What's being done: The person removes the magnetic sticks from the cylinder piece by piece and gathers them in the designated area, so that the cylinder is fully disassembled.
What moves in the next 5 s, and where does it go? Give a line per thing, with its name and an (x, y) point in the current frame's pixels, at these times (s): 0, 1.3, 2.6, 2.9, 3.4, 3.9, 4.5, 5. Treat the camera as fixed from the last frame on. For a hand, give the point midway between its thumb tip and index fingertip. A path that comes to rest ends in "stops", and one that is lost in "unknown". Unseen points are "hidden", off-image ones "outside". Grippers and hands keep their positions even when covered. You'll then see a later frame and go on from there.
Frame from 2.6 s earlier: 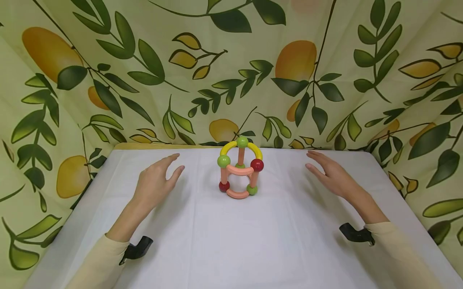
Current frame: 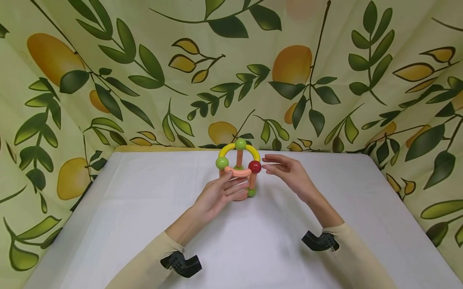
pink curved magnetic stick: (238, 173) (238, 173) (238, 173) (237, 173) (237, 173) (236, 175) (232, 176) (228, 176)
right hand: (267, 162) (256, 170) stops

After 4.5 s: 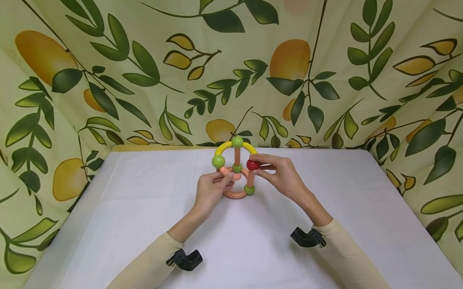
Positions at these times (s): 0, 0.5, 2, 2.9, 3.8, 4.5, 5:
left hand: (235, 175) (234, 177) (215, 167) (221, 166) (220, 172) (222, 173) (223, 177)
right hand: (254, 168) (255, 168) (255, 168) (265, 167) (253, 177) (250, 183) (253, 182)

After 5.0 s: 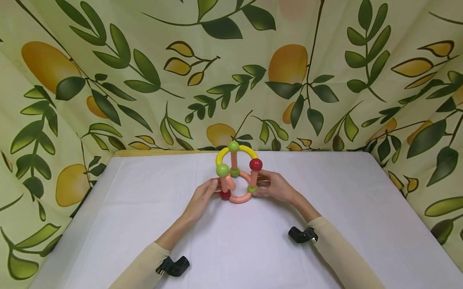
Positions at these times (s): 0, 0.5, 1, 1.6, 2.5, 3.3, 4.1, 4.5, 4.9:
pink curved magnetic stick: (230, 181) (232, 183) (232, 184) (232, 184) (245, 189) (251, 190) stops
green magnetic ball: (223, 170) (224, 172) (223, 172) (224, 172) (235, 182) (243, 185) stops
yellow curved magnetic stick: (221, 155) (220, 156) (220, 156) (221, 156) (221, 172) (225, 176) stops
left hand: (224, 181) (219, 174) (224, 159) (231, 161) (223, 169) (208, 166) (238, 184) (246, 191) (247, 191)
right hand: (254, 185) (254, 183) (254, 185) (253, 185) (256, 182) (263, 176) (266, 186) (257, 191) (253, 190)

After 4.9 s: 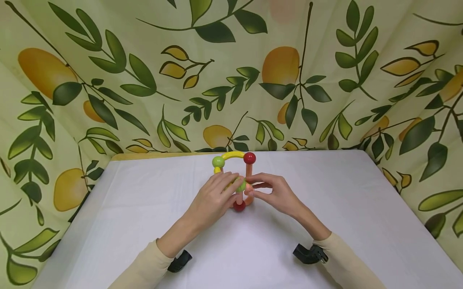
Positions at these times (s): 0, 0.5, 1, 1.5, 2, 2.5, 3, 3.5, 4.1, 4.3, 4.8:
pink curved magnetic stick: (249, 189) (249, 189) (249, 189) (250, 187) (263, 185) (280, 179) (285, 176) stops
left hand: (244, 190) (242, 187) (242, 187) (241, 187) (242, 188) (242, 187) (243, 187) (243, 187) (243, 188) (243, 190) (225, 177)
right hand: (249, 189) (247, 190) (247, 189) (248, 183) (261, 181) (279, 172) (285, 170) (285, 172) (287, 171) (284, 171) (275, 173)

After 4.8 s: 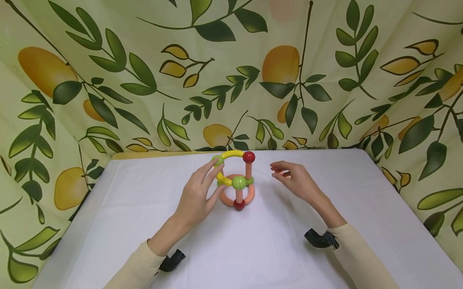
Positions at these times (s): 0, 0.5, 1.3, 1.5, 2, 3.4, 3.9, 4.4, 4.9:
green magnetic ball: (239, 183) (239, 183) (239, 183) (239, 183) (239, 183) (239, 183) (240, 182) (242, 181) (250, 178)
left hand: (225, 176) (210, 169) (220, 177) (220, 176) (225, 177) stops
right hand: (274, 172) (269, 174) (256, 178) (252, 180) (245, 183) (239, 185) (240, 182) (241, 180) (250, 178)

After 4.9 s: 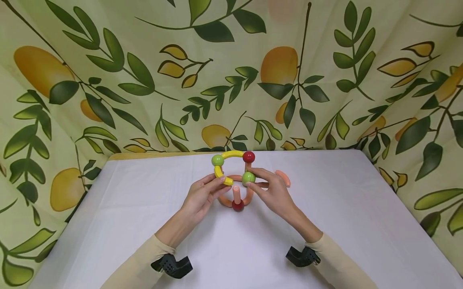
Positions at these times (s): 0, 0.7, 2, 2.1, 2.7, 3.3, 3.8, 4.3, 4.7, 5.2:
green magnetic ball: (249, 179) (284, 175) (299, 176) (299, 177) (299, 176) (299, 177) (299, 177) (299, 177) (299, 177) hidden
left hand: (225, 177) (224, 177) (222, 177) (222, 178) (221, 178) (220, 177) (219, 177) (214, 174) (211, 192) (234, 217)
right hand: (249, 179) (286, 175) (301, 178) (301, 178) (302, 177) (302, 177) (302, 178) (305, 177) (309, 172) (277, 179)

